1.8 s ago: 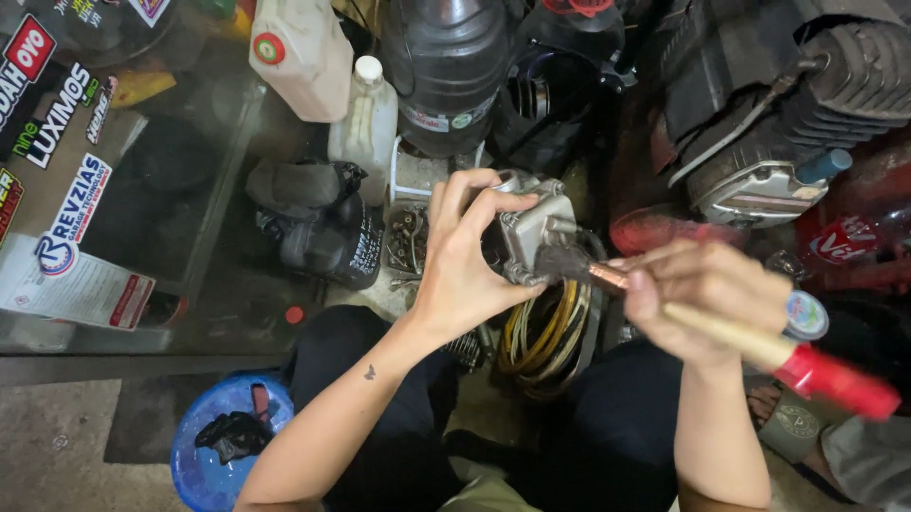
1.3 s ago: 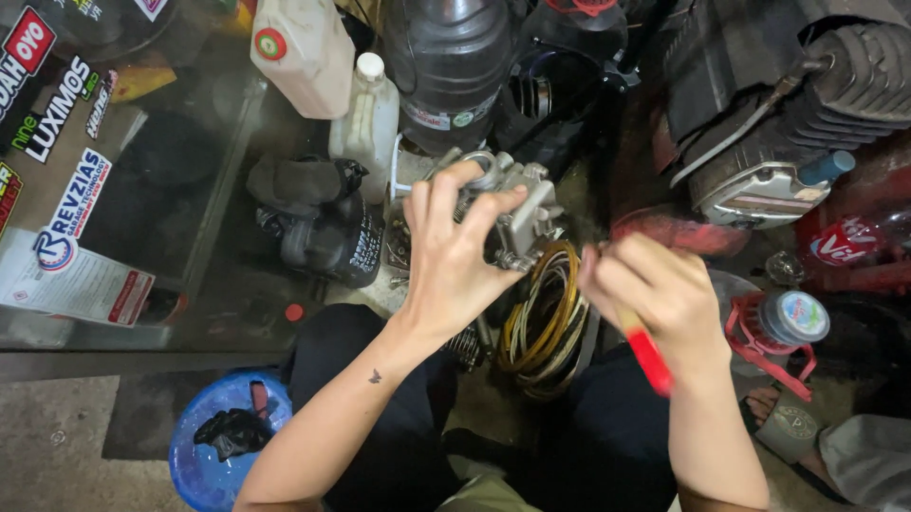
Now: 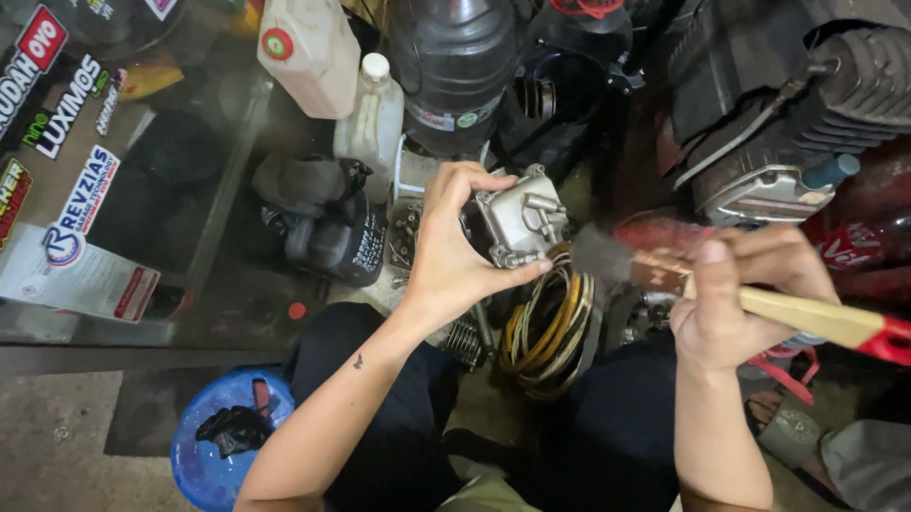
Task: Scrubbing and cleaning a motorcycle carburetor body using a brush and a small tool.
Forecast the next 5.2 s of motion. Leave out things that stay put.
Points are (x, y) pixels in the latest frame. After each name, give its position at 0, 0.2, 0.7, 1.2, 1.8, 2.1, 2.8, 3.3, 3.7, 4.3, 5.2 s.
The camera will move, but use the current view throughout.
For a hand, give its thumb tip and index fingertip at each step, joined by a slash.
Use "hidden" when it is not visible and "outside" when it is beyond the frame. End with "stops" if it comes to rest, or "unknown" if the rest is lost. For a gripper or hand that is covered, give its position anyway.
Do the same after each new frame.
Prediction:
silver metal carburetor: (518, 218) (525, 228) (532, 232) (535, 235) (525, 212) (516, 206) (531, 208) (540, 212) (542, 215) (545, 224) (566, 252)
paintbrush with red-tipped wooden handle: (747, 300) (744, 293) (747, 280) (738, 277) (770, 263) (755, 271) (742, 264) (728, 273) (756, 274) (753, 272) (724, 244)
left hand: (547, 261)/(509, 189) (556, 277)/(523, 199) (556, 283)/(532, 205) (546, 273)/(547, 190) (511, 238)/(577, 220) (493, 234)/(579, 226) (555, 246)/(592, 268) (565, 260)/(595, 289) (581, 266)/(596, 284) (584, 271)/(602, 296) (557, 278)/(630, 322)
right hand: (717, 243)/(733, 285) (669, 226)/(680, 269) (675, 219)/(687, 258) (670, 215)/(683, 254) (749, 196)/(764, 240) (695, 203)/(707, 237) (696, 211)/(712, 249) (686, 217)/(694, 257) (795, 227)/(751, 261) (721, 228)/(734, 258) (683, 205)/(701, 232)

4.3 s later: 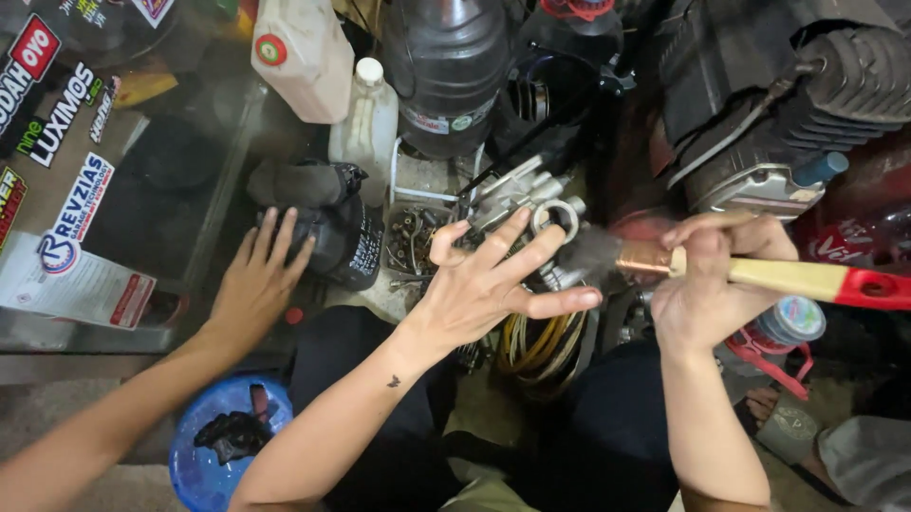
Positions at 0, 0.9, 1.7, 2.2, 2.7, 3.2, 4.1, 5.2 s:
silver metal carburetor: (535, 228) (557, 256) (551, 246) (518, 226) (501, 225) (503, 219) (566, 197) (586, 190)
paintbrush with red-tipped wooden handle: (740, 272) (712, 245) (730, 238) (742, 227) (724, 230) (575, 297) (661, 215) (671, 244)
left hand: (575, 273)/(592, 299) (549, 281)/(620, 324) (533, 279)/(612, 311) (543, 270)/(456, 143) (462, 196)/(469, 180) (494, 213)/(454, 198) (497, 209)/(504, 212) (566, 269)/(549, 256)
right hand: (708, 229)/(722, 259) (670, 207)/(689, 233) (698, 197)/(708, 226) (742, 183)/(717, 209) (683, 188)/(657, 198) (517, 267)/(531, 240) (601, 202)/(609, 204) (618, 204)/(646, 269)

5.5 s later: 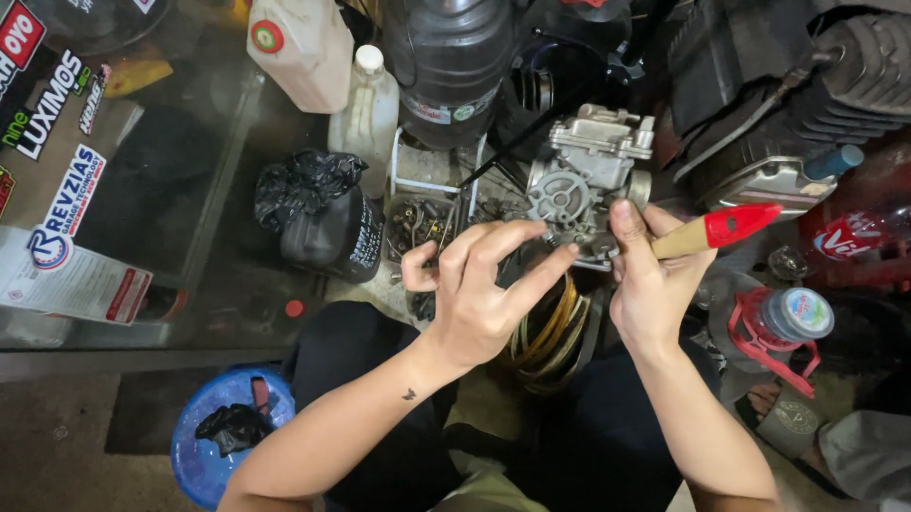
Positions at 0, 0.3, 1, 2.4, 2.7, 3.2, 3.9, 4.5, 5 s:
silver metal carburetor: (588, 185) (571, 196) (511, 220) (488, 198) (488, 200) (498, 207) (498, 224) (506, 217) (510, 220)
paintbrush with red-tipped wooden handle: (679, 242) (676, 230) (658, 265) (581, 306) (579, 308) (564, 334) (661, 273) (654, 272) (644, 295)
left hand: (562, 247)/(576, 247) (515, 223)/(468, 149) (502, 189)/(504, 191) (499, 195)/(424, 183) (507, 199)/(438, 160) (501, 214)/(436, 192) (470, 184)/(492, 209) (476, 193)/(498, 205) (481, 189)/(508, 204)
right hand: (624, 205)/(623, 216) (616, 206)/(621, 209) (581, 223)/(591, 198) (522, 267)/(514, 252) (522, 269)/(520, 259) (524, 277)/(518, 271) (621, 221)/(589, 220) (603, 220)/(586, 215) (591, 247)/(571, 229)

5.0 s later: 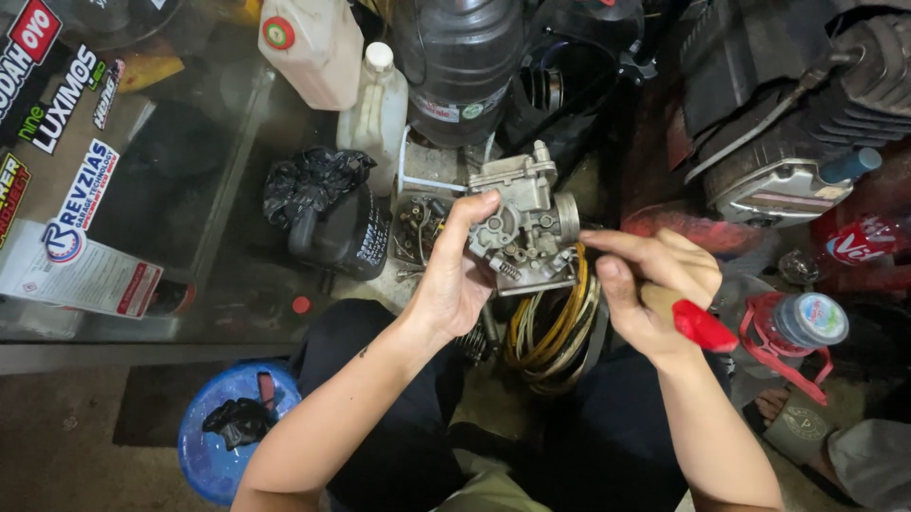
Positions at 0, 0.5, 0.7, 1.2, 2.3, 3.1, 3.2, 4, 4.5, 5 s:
silver metal carburetor: (522, 220) (522, 221) (521, 212) (521, 202) (516, 218) (521, 224) (521, 224) (525, 240) (520, 239) (527, 236)
paintbrush with red-tipped wooden handle: (658, 299) (613, 313) (596, 302) (599, 294) (586, 292) (571, 317) (571, 323) (739, 372) (700, 388) (597, 406)
left hand: (494, 189)/(520, 205) (517, 187)/(462, 189) (523, 213)/(456, 179) (536, 230)/(486, 178) (484, 187)/(448, 198) (496, 172)/(462, 200) (494, 174)/(461, 200) (502, 196)/(468, 190) (499, 209)/(459, 173) (506, 212)/(469, 173)
right hand: (605, 248)/(585, 231) (543, 296)/(569, 240) (517, 283)/(567, 234) (530, 273)/(568, 236) (523, 279)/(542, 263) (544, 279)/(543, 273) (545, 279)/(544, 276) (790, 450)/(717, 320) (688, 373)/(665, 346) (592, 424)/(575, 383)

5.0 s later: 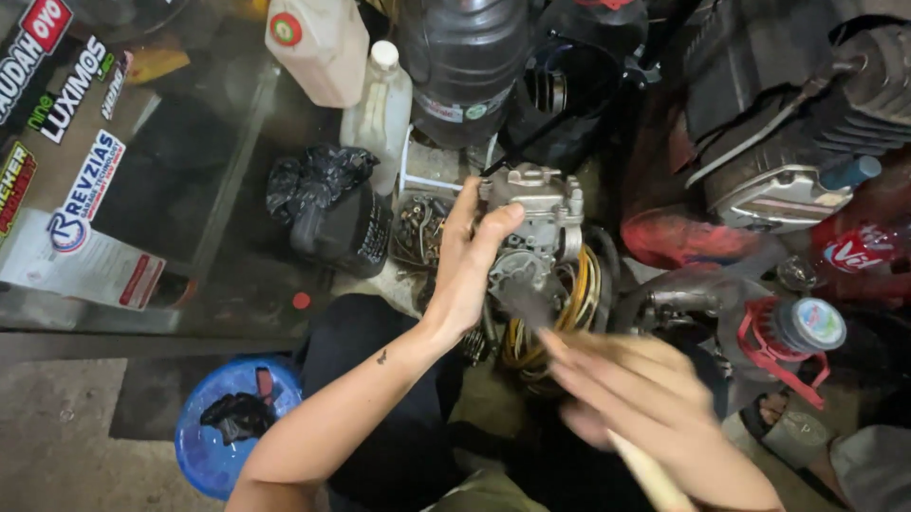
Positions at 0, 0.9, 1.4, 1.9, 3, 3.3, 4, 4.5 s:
paintbrush with red-tipped wooden handle: (598, 405) (648, 386) (693, 385) (660, 402) (667, 385) (607, 394) (597, 404) (617, 392)
left hand: (512, 211)/(474, 174) (520, 217)/(476, 175) (524, 218)/(473, 174) (523, 218)/(481, 177) (524, 219)/(486, 181) stops
right hand: (592, 424)/(576, 382) (625, 353)/(606, 345) (679, 331)/(642, 317) (652, 369)/(626, 357) (649, 353)/(629, 321) (573, 392)/(571, 368) (590, 412)/(576, 380) (595, 384)/(577, 349)

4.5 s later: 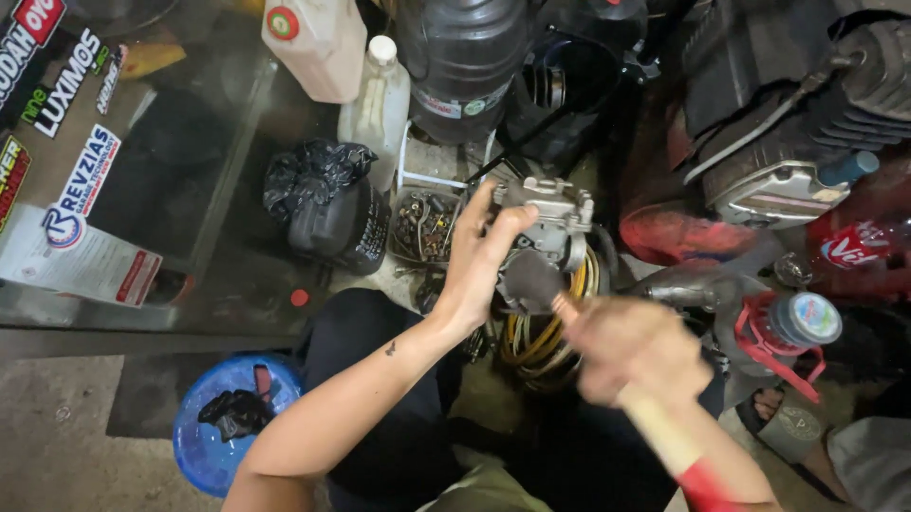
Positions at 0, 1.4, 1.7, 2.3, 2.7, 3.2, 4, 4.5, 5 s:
silver metal carburetor: (541, 242) (532, 239) (529, 233) (540, 225) (530, 225) (529, 226) (539, 241) (530, 232) (527, 231)
paintbrush with red-tipped wooden handle: (621, 384) (668, 365) (626, 360) (598, 377) (631, 369) (588, 372) (651, 318) (690, 338) (677, 362)
left hand: (531, 213)/(493, 176) (520, 206)/(483, 171) (516, 203)/(478, 173) (522, 192)/(481, 163) (511, 190)/(499, 176) (509, 191)/(473, 166) (530, 202)/(493, 173) (513, 191)/(487, 161) (517, 193)/(479, 161)
right hand: (598, 376)/(580, 341) (640, 353)/(618, 311) (606, 347)/(594, 332) (567, 374)/(568, 336) (592, 335)/(599, 317) (555, 362)/(560, 335) (604, 277)/(599, 275) (652, 293)/(624, 285) (648, 319)/(629, 288)

